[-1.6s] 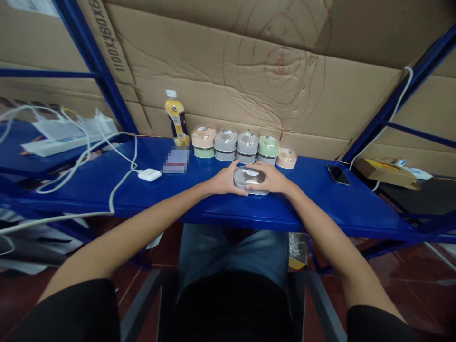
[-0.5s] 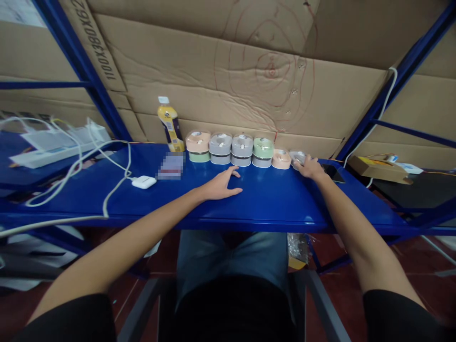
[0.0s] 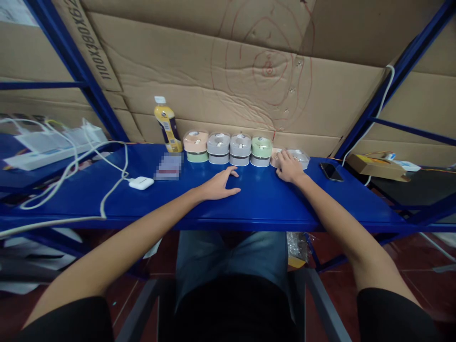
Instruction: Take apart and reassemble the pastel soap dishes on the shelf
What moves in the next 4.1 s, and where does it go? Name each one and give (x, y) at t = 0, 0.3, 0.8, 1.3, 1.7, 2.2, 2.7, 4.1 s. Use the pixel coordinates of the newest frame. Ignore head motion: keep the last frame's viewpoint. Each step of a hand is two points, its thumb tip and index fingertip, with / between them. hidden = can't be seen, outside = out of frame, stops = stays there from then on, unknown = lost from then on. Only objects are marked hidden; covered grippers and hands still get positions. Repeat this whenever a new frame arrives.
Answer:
pink soap dish: (279, 159) (284, 174) (241, 181) (245, 182) (225, 167) (242, 174) (243, 182) (279, 161)
clear soap dish lid: (283, 164) (284, 171) (242, 177) (271, 169) (272, 173) (278, 163) (243, 176) (279, 157)
left hand: (240, 189)/(240, 169) (240, 189)/(240, 169) (242, 200)/(240, 164) (243, 192)/(245, 184) (226, 172)/(222, 171) (238, 181)/(235, 171) (241, 199)/(237, 161) (238, 188)/(238, 171)
right hand: (278, 171)/(276, 156) (276, 169)/(288, 163) (236, 193)/(238, 167) (264, 177)/(268, 162) (268, 184)/(271, 168) (268, 173)/(272, 155) (239, 191)/(233, 169) (280, 170)/(283, 168)

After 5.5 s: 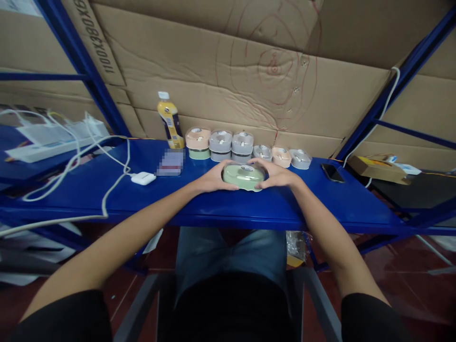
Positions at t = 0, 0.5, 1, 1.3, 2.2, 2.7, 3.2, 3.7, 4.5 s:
green soap dish: (244, 176) (244, 183) (245, 175) (232, 166) (247, 181) (247, 183) (246, 183) (256, 173) (297, 147)
clear soap dish lid: (244, 172) (252, 166) (274, 167) (270, 172) (247, 176) (247, 178) (247, 178) (257, 169) hidden
left hand: (239, 189)/(238, 164) (242, 196)/(243, 167) (240, 187)/(242, 178) (231, 176)/(228, 170) (244, 197)/(242, 162) (244, 199)/(244, 161) (243, 199)/(242, 163) (242, 191)/(239, 159) (241, 184)/(238, 162)
right hand: (255, 189)/(245, 165) (248, 179)/(247, 159) (267, 175)/(269, 160) (269, 183)/(268, 166) (243, 190)/(238, 167) (242, 194)/(235, 170) (242, 193)/(235, 169) (260, 184)/(258, 157) (290, 145)/(304, 138)

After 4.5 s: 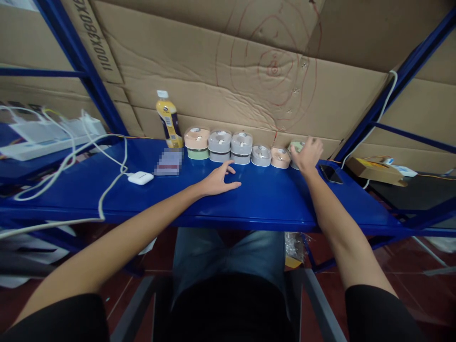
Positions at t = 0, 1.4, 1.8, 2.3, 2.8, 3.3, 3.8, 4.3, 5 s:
green soap dish: (296, 148) (305, 152) stops
gray soap dish: (261, 156) (243, 181) (246, 183) (222, 167) (240, 173) (245, 181) (247, 184) (282, 145) (279, 148)
clear soap dish lid: hidden (243, 177) (271, 169) (271, 175) (273, 168) (245, 176) (247, 180) hidden hidden
left hand: (240, 185)/(237, 162) (242, 199)/(244, 163) (242, 194)/(247, 184) (220, 174)/(215, 172) (236, 183)/(235, 167) (243, 200)/(241, 161) (242, 200)/(243, 162) (246, 169)/(255, 149) (253, 154)/(249, 137)
right hand: (289, 146)/(302, 139) (239, 193)/(235, 169) (265, 177)/(268, 165) (267, 187)/(267, 169) (270, 179)/(272, 163) (241, 192)/(233, 169) (249, 202)/(243, 171) (276, 151)/(290, 140) (275, 146)/(286, 142)

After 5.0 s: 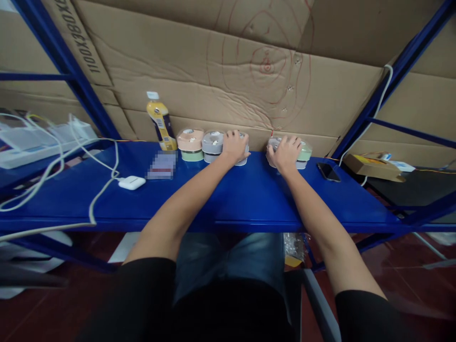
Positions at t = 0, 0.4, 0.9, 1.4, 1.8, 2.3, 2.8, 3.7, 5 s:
gray soap dish: (239, 146) (240, 145) (242, 178) (240, 183) (236, 172) (225, 169) (240, 181) (240, 181) (256, 156)
gray soap dish: (242, 161) (242, 161) (242, 161) (242, 161) (242, 161) (242, 161) (242, 161) (242, 161) (234, 172)
clear soap dish lid: hidden hidden (243, 173) (251, 170) (266, 168) (265, 174) (246, 173) (241, 178) hidden
left hand: (249, 154)/(245, 138) (254, 153)/(247, 136) (237, 193)/(251, 167) (238, 197)/(241, 169) (232, 182)/(233, 177) (224, 179)/(220, 173) (240, 194)/(238, 163) (240, 199)/(239, 163) (241, 183)/(233, 165)
right hand: (271, 145)/(282, 141) (275, 144)/(282, 142) (241, 190)/(237, 159) (247, 178)/(249, 166) (262, 175)/(266, 169) (263, 186)/(265, 169) (243, 188)/(240, 163) (237, 196)/(233, 168) (251, 160)/(253, 156)

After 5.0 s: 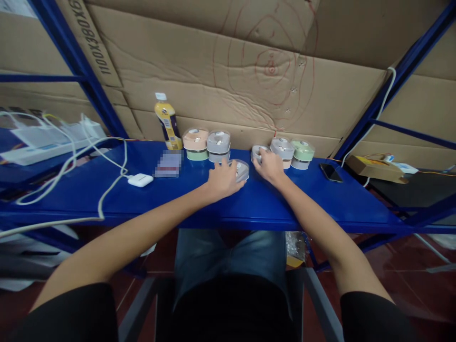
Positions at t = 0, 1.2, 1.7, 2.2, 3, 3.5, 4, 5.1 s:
gray soap dish: (239, 171) (232, 167) (244, 177) (246, 179) (247, 148) (263, 144) stops
gray soap dish: (219, 142) (219, 142) (219, 142) (219, 142) (219, 142) (219, 142) (216, 143) (247, 180)
clear soap dish lid: (239, 168) (267, 172) (268, 160) (247, 175) (246, 146) hidden hidden hidden
left hand: (244, 182)/(237, 164) (231, 173)/(229, 172) (242, 187)/(240, 170) (247, 194)/(242, 160) (250, 161)/(235, 141) (271, 146)/(254, 139) (243, 144)/(225, 126) (245, 197)/(248, 165)
right hand: (254, 160)/(256, 156) (264, 180)/(267, 165) (261, 173)/(262, 154) (240, 188)/(236, 167) (292, 139)/(276, 143) (301, 136)/(284, 146) (299, 136)/(282, 146) (242, 195)/(239, 167)

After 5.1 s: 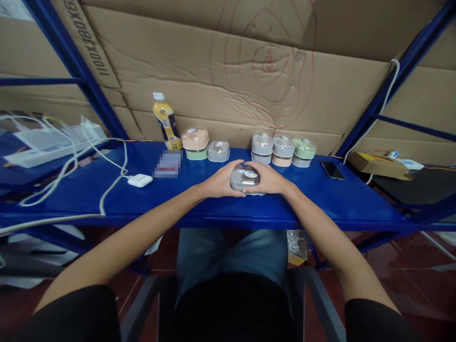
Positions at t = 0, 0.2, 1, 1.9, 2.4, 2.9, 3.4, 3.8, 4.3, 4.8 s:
gray soap dish: (246, 179) (247, 181) (229, 167) (246, 176) (246, 178) (247, 178) (237, 175) (241, 156) (241, 152) (241, 152)
gray soap dish: (219, 151) (219, 151) (219, 151) (219, 151) (219, 151) (219, 151) (219, 151) (219, 151) (222, 150) (241, 180)
clear soap dish lid: (247, 175) (253, 165) (270, 170) (248, 172) (248, 173) (249, 173) (238, 171) hidden hidden hidden
left hand: (244, 196)/(247, 163) (244, 193)/(244, 162) (227, 174)/(226, 170) (245, 193)/(239, 157) (246, 195)/(239, 157) (245, 194)/(241, 156) (238, 191)/(233, 167) (242, 166)/(237, 154) (235, 163)/(229, 148) (237, 197)/(239, 183)
right hand: (241, 194)/(238, 165) (248, 178)/(249, 159) (267, 183)/(267, 166) (245, 187)/(239, 163) (243, 189)/(237, 166) (244, 190)/(237, 167) (246, 182)/(245, 160) (256, 167)/(258, 162) (256, 167)/(257, 165) (241, 192)/(238, 160)

